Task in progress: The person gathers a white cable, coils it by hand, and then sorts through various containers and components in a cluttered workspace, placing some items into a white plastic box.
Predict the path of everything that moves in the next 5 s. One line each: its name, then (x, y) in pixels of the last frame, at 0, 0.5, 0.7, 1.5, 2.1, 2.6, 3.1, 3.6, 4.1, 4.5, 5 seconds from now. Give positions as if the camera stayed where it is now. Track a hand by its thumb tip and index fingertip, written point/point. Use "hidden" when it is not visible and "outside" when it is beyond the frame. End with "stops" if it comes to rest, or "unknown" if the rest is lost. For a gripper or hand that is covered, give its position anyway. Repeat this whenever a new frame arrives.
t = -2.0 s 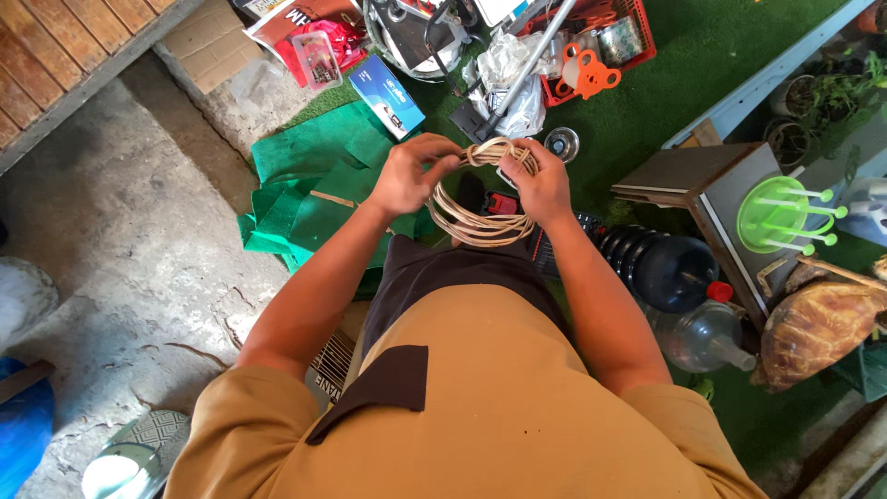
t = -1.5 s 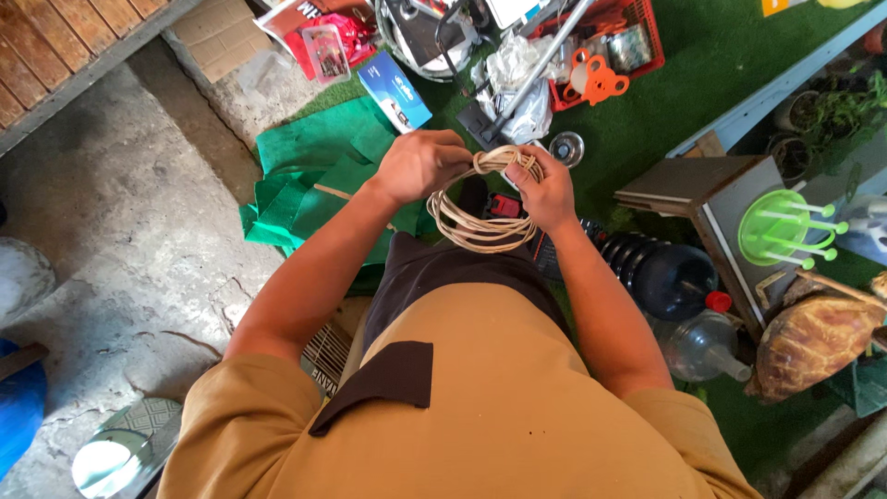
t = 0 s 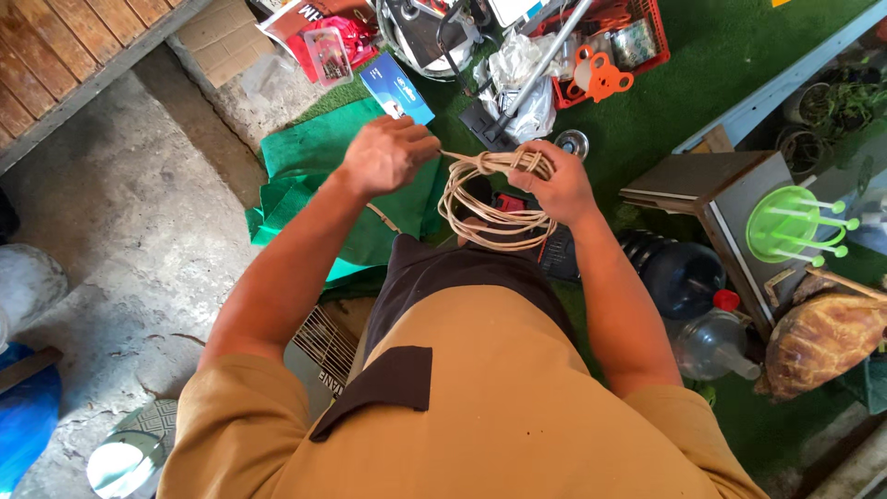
coiled white cable: (496, 201) (478, 217) (477, 212) (481, 208) (482, 217) (479, 216) (473, 225) (445, 268) (461, 255) (495, 231) (554, 187)
left hand: (428, 154)/(425, 151) (487, 146)/(480, 143) (497, 160)/(501, 143) (456, 174)/(481, 154) (463, 186)/(481, 177) (448, 185)/(475, 183) (451, 193)/(484, 192) (453, 239)/(466, 231) (449, 213)/(467, 199) (484, 195)/(517, 189) (571, 151)/(574, 146)
right hand: (513, 176)/(518, 155) (476, 196)/(478, 176) (487, 185)/(491, 177) (487, 182)/(487, 172) (479, 196)/(478, 182) (495, 195)/(488, 171) (512, 201)/(493, 178) (521, 202)/(485, 207) (515, 219)/(497, 204) (525, 206)/(519, 177) (578, 154)/(566, 136)

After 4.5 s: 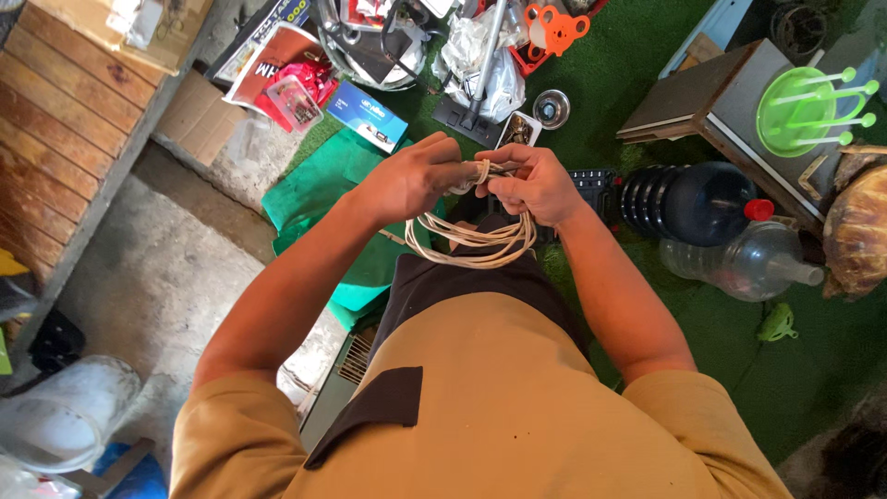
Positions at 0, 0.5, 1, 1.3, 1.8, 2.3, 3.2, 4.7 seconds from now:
coiled white cable: (471, 218) (574, 94) (682, 46) (721, 32) outside outside outside outside
left hand: (447, 187)/(476, 172) (518, 117)/(520, 111) (589, 62)/(592, 53) (599, 64)/(602, 59) outside/(644, 9) outside outside outside
right hand: (494, 184)/(480, 159) (531, 117)/(515, 104) (620, 86)/(609, 68) (611, 87)/(620, 60) (658, 11)/outside outside outside outside

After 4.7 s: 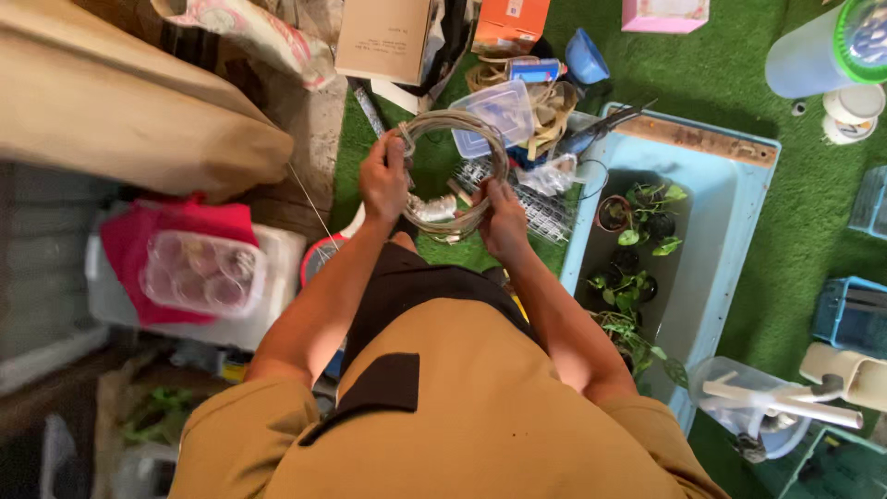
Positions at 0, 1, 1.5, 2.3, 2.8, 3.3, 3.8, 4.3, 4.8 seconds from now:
coiled white cable: (448, 172) outside outside outside outside outside outside hidden hidden
left hand: (399, 153)/(404, 148) outside outside outside outside outside outside (485, 95)/(494, 113) (485, 255)/(485, 266)
right hand: (490, 189)/(481, 192) outside outside outside outside outside outside (432, 151)/(442, 159) (396, 270)/(403, 278)

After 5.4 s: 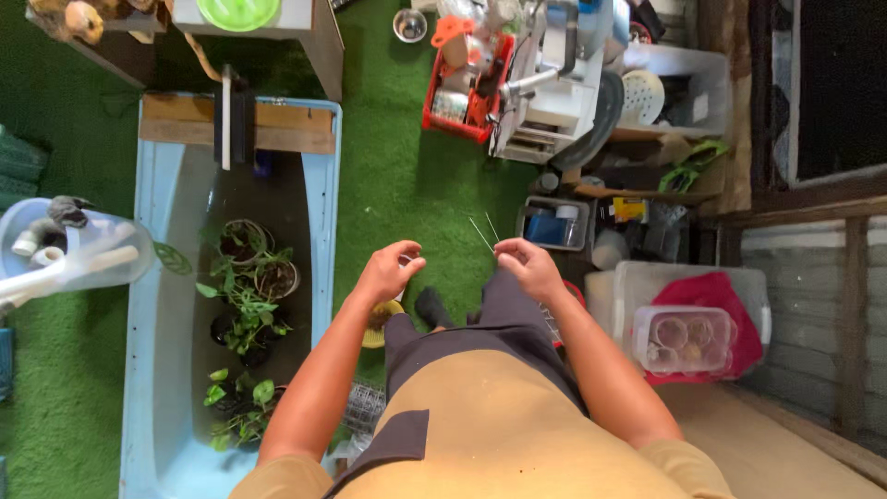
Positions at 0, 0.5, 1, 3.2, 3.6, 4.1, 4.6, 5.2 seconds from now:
left hand: (422, 261)/(417, 247) (405, 201)/(401, 192) (404, 57)/(400, 56) outside outside (528, 3)/(515, 11) outside outside
right hand: (501, 257)/(497, 248) (483, 161)/(479, 154) (463, 27)/(459, 25) outside outside outside outside outside/(556, 17)

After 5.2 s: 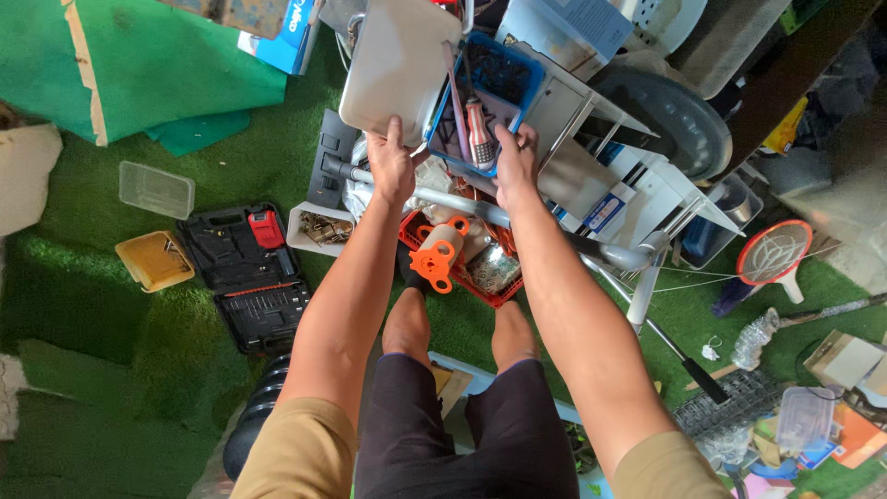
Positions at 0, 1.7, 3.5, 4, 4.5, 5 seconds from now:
white plastic box lid: (398, 67) outside (624, 410) (579, 407) (547, 384) (524, 411)
grey metal rack with rods: (554, 128) (554, 128) (554, 128) (554, 128) (526, 145) (512, 178)
left hand: (395, 119)/(392, 112) outside/(602, 451) unknown
right hand: (499, 131)/(512, 130) outside/(684, 460) (630, 457)/(647, 411) (588, 432)/(586, 399) (544, 412)/(551, 382) (535, 428)/(540, 399)

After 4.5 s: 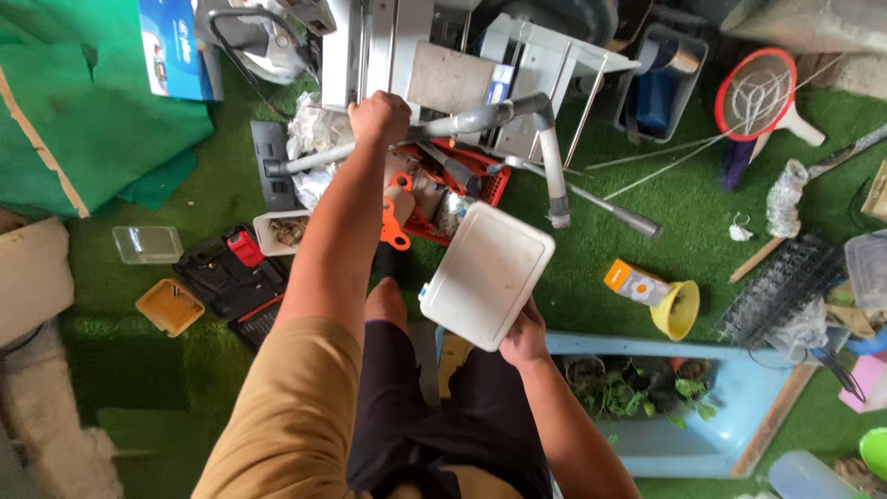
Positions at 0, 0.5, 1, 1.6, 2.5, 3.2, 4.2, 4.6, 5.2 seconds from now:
white plastic box lid: (486, 274) (480, 307) (499, 329) (524, 313) (508, 260) (523, 243) (511, 258) (549, 255) (691, 226)
grey metal rack with rods: (388, 58) (391, 94) (383, 117) (380, 129) stops
left hand: (400, 107)/(395, 111) (393, 144)/(399, 142) (395, 177)/(403, 178) (384, 193)/(392, 194) outside (461, 185)/(456, 159) (468, 228)/(460, 172) outside outside
right hand: (506, 309)/(507, 279) (506, 330)/(506, 303) (526, 355)/(521, 328) (553, 333)/(538, 317) (539, 295)/(527, 270) (557, 285)/(554, 237) (540, 308)/(545, 250) (577, 304)/(584, 254) (718, 279)/(720, 218)

